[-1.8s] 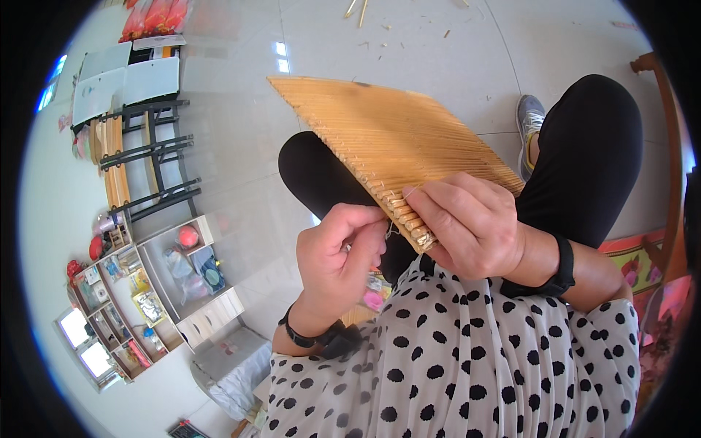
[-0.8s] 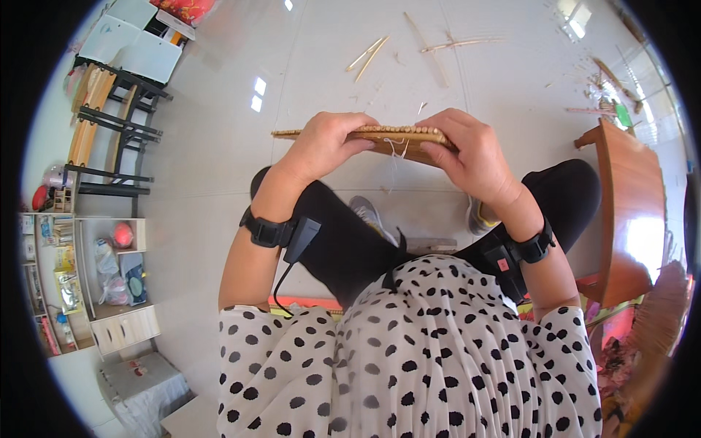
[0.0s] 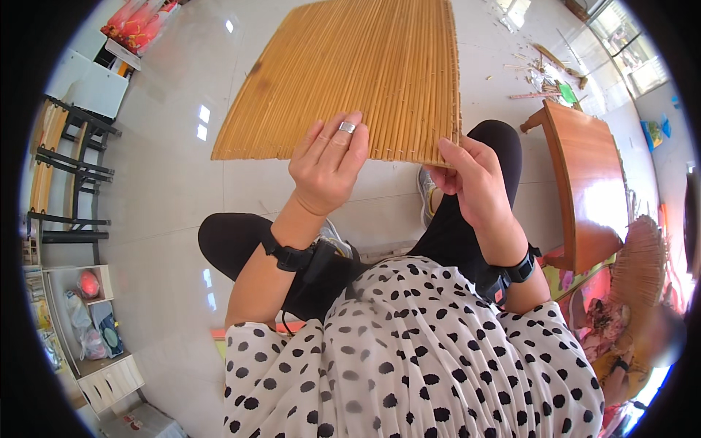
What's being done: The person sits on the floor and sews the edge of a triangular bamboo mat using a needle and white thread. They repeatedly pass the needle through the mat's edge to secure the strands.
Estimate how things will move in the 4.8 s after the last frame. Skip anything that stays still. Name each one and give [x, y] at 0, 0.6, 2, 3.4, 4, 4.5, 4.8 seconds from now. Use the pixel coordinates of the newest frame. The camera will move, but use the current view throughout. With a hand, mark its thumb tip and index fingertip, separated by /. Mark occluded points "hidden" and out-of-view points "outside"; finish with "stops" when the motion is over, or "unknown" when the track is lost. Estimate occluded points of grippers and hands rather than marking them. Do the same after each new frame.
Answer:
bamboo mat: [356, 77] [342, 141] [375, 152] [386, 192] [378, 188] [374, 154] [377, 154]
needle with white thread: hidden hidden hidden [494, 147] [480, 141] [445, 183] [447, 184]
left hand: [357, 136]/[360, 128] [367, 200]/[369, 186] [457, 214]/[460, 207] [487, 67]/[499, 77] [464, 65]/[467, 72] [443, 212]/[448, 204] [443, 214]/[454, 205]
right hand: [442, 137]/[426, 153] [442, 179]/[428, 186] [459, 214]/[455, 207] [462, 208]/[456, 203] [462, 205]/[456, 200] [462, 210]/[456, 212] [462, 209]/[455, 210]

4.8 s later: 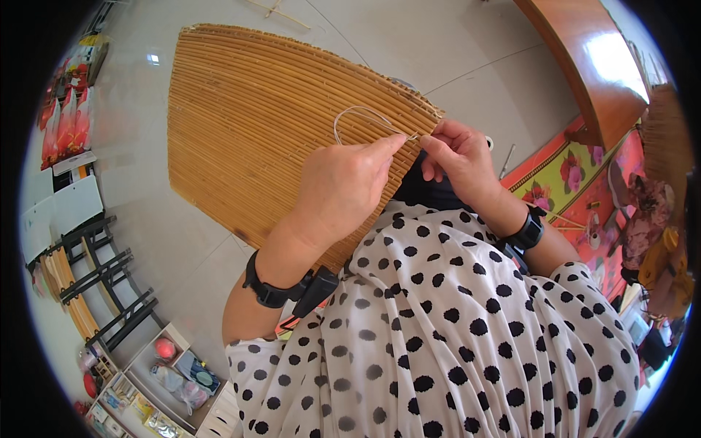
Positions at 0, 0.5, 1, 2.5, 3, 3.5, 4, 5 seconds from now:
bamboo mat: [283, 129] [282, 128] [278, 128] hidden [240, 167] [256, 175] stops
needle with white thread: [378, 120] [380, 121] [412, 140] hidden [208, 153] [205, 153] [201, 164] [206, 151]
left hand: [389, 162]/[402, 141] [391, 164]/[403, 144] [387, 157]/[386, 156] unknown

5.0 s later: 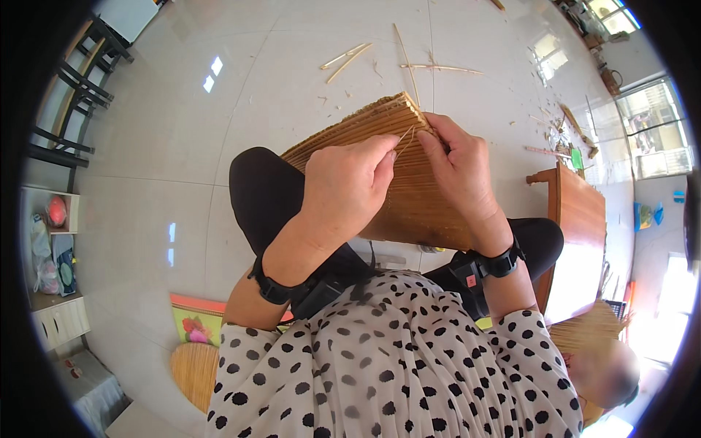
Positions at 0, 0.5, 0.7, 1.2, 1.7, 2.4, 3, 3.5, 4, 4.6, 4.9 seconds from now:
bamboo mat: [400, 184] [399, 184] [399, 184] [398, 185] [398, 185] [392, 187] [371, 187] [357, 174] stops
needle with white thread: [406, 137] [403, 137] [403, 136] [402, 136] [401, 137] [392, 142] [372, 155] [353, 163] [358, 162] [364, 159] [357, 156]
left hand: [386, 155]/[393, 140] [390, 154]/[392, 146] [389, 154]/[391, 147] [384, 155]/[388, 140] [382, 156]/[386, 141] [375, 158]/[379, 147] [355, 160]/[360, 151] [330, 176]/[335, 169] [338, 172]/[343, 164] [351, 159]/[352, 156] [343, 160]/[341, 155]
right hand: [419, 133]/[420, 119] [417, 133]/[418, 119] [416, 133]/[417, 119] [415, 133]/[417, 119] [414, 133]/[416, 120] [407, 139]/[409, 125] [389, 152]/[397, 147] [375, 159]/[385, 153] [378, 164]/[388, 158] [375, 171]/[380, 153] [373, 161]/[381, 154]

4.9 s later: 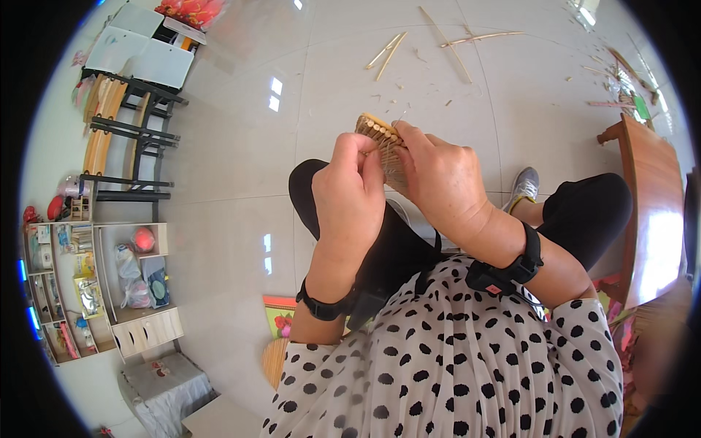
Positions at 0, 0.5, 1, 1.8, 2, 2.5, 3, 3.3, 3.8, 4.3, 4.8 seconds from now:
bamboo mat: [391, 164] [395, 163] [396, 156] [405, 171] [436, 146] [484, 78] [483, 109] [478, 99] [486, 127] [467, 126] [455, 131]
needle with white thread: [386, 149] [388, 145] [390, 142] [393, 137] [429, 123] [492, 93] [507, 104] [486, 111] [462, 85] [452, 148] [462, 181]
left hand: [373, 155]/[370, 151] [371, 148]/[374, 144] [378, 140]/[363, 137] [349, 139]/[331, 104] [398, 133]/[385, 106] [470, 124]/[463, 114] [496, 153]/[491, 144] [499, 115]/[495, 135] [368, 68]/[390, 88] [365, 108]/[398, 112] [461, 187]/[462, 188]
right hand: [401, 150]/[406, 141] [405, 147]/[403, 126] [404, 158]/[403, 143] [407, 121]/[400, 106] [442, 101]/[427, 83] [487, 123]/[501, 114] [520, 121]/[530, 137] [505, 137]/[516, 154] [542, 126]/[547, 145] [510, 151]/[519, 153] [468, 188]/[485, 186]

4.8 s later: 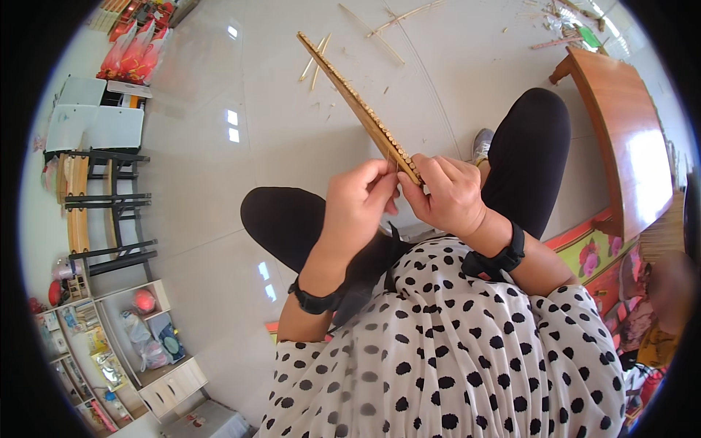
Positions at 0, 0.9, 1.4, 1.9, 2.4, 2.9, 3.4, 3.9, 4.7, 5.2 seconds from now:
bamboo mat: [370, 123] [378, 141] [371, 135] [357, 119] [344, 125] [336, 127] [333, 130] [328, 131] [316, 187] [326, 189]
needle with white thread: [394, 170] [378, 219] [365, 186] [390, 122] [393, 109] [400, 96] [401, 94] [400, 97] [351, 216] [344, 250]
left hand: [394, 176]/[397, 176] [361, 213]/[362, 210] [347, 188]/[355, 183] [377, 146]/[375, 137] [382, 123]/[379, 127] [395, 112]/[392, 106] [400, 115]/[396, 109] [392, 116]/[391, 110] [345, 223]/[344, 216] [336, 265]/[338, 259]
right hand: [401, 174]/[417, 168] [396, 202]/[393, 176] [397, 181]/[393, 157] [414, 94]/[415, 87] [420, 76]/[421, 75] [424, 76]/[423, 76] [418, 79]/[420, 77] [415, 87]/[419, 83] [369, 209]/[360, 188] [374, 232]/[357, 204]

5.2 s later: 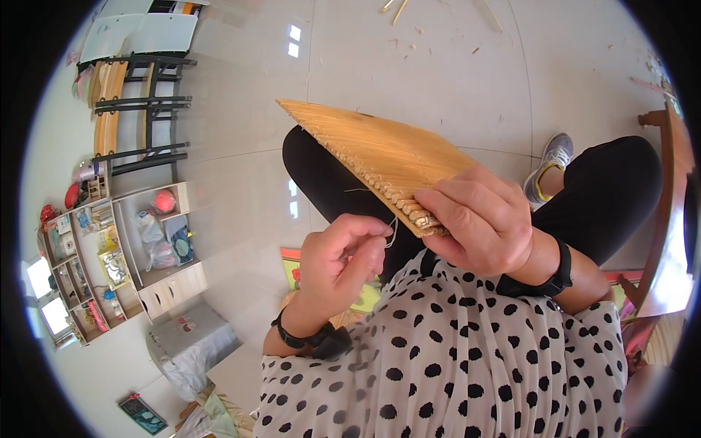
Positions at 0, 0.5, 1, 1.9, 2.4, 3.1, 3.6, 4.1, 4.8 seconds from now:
bamboo mat: [394, 157] [403, 156] [405, 157] [390, 158] [391, 138] [479, 27] [420, 74] [414, 102] [383, 96]
needle with white thread: [391, 230] [380, 240] [385, 239] [421, 177] [423, 144] hidden hidden hidden hidden
left hand: [376, 244]/[381, 238] [367, 245]/[373, 236] [373, 243]/[375, 235] [383, 215]/[365, 219] [340, 143]/[336, 85] [520, 110]/[530, 70] [505, 43]/[496, 14] [504, 35]/[492, 25] outside
right hand: [434, 224]/[430, 193] [424, 243]/[418, 204] [434, 238]/[420, 208] [424, 223]/[413, 198] [457, 123]/[449, 95] [568, 19]/[563, 25] [540, 51]/[538, 47] [509, 42]/[508, 23] [469, 7]/outside

